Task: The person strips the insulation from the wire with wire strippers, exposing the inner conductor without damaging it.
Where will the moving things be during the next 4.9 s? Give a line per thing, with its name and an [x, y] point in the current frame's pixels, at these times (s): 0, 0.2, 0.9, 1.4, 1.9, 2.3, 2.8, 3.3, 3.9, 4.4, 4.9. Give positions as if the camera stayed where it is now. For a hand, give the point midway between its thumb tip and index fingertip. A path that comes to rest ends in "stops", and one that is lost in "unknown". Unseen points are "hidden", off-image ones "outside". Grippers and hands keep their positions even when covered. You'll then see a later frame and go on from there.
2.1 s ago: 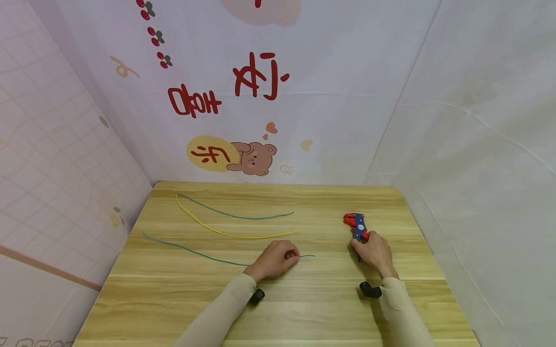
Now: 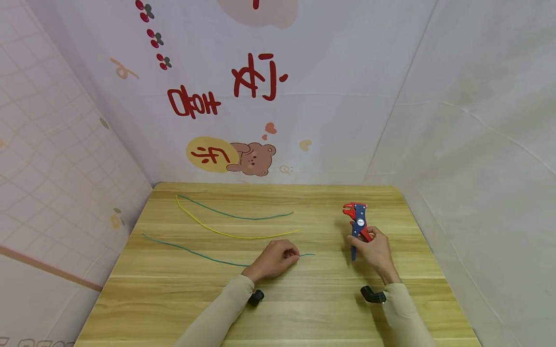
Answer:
red and blue wire stripper: [359, 225] [359, 225] [356, 225] [355, 227] [353, 230] [352, 232] [351, 234] [349, 235] [348, 236] [346, 239] [341, 243]
left hand: [299, 260] [299, 260] [299, 259] [299, 257] [300, 257] [299, 255] [299, 254] [299, 250] [298, 246] stops
right hand: [355, 237] [353, 235] [348, 236] [344, 236] [342, 236] [341, 237] [342, 240] [341, 241] [338, 246] [337, 251] [333, 255]

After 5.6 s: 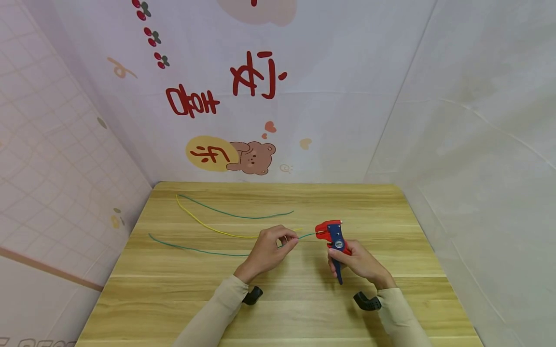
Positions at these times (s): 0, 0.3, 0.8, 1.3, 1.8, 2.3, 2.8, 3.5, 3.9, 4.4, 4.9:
red and blue wire stripper: [337, 245] [336, 245] [333, 246] [332, 245] [331, 246] [329, 246] [329, 246] [330, 245] [329, 246] [326, 246] [324, 246]
right hand: [331, 258] [330, 259] [327, 259] [324, 260] [323, 260] [321, 259] [321, 259] [321, 258] [321, 260] [318, 260] [314, 260]

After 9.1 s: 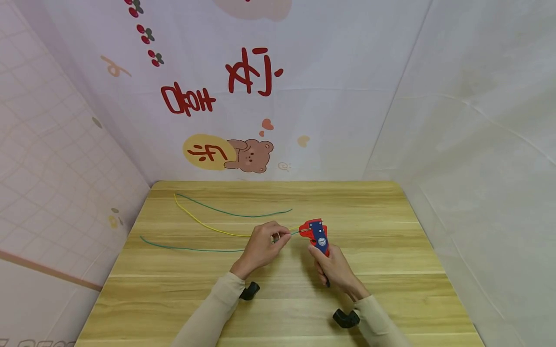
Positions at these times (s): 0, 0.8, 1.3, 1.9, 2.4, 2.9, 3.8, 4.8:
red and blue wire stripper: [321, 243] [328, 241] [331, 240] [334, 239] [336, 237] [337, 238] stops
left hand: [291, 239] [286, 237] [288, 240] [292, 244] [294, 248] [294, 250] [294, 254] [294, 256]
right hand: [310, 254] [318, 254] [320, 252] [323, 249] [324, 246] [324, 245] [323, 247] [328, 244]

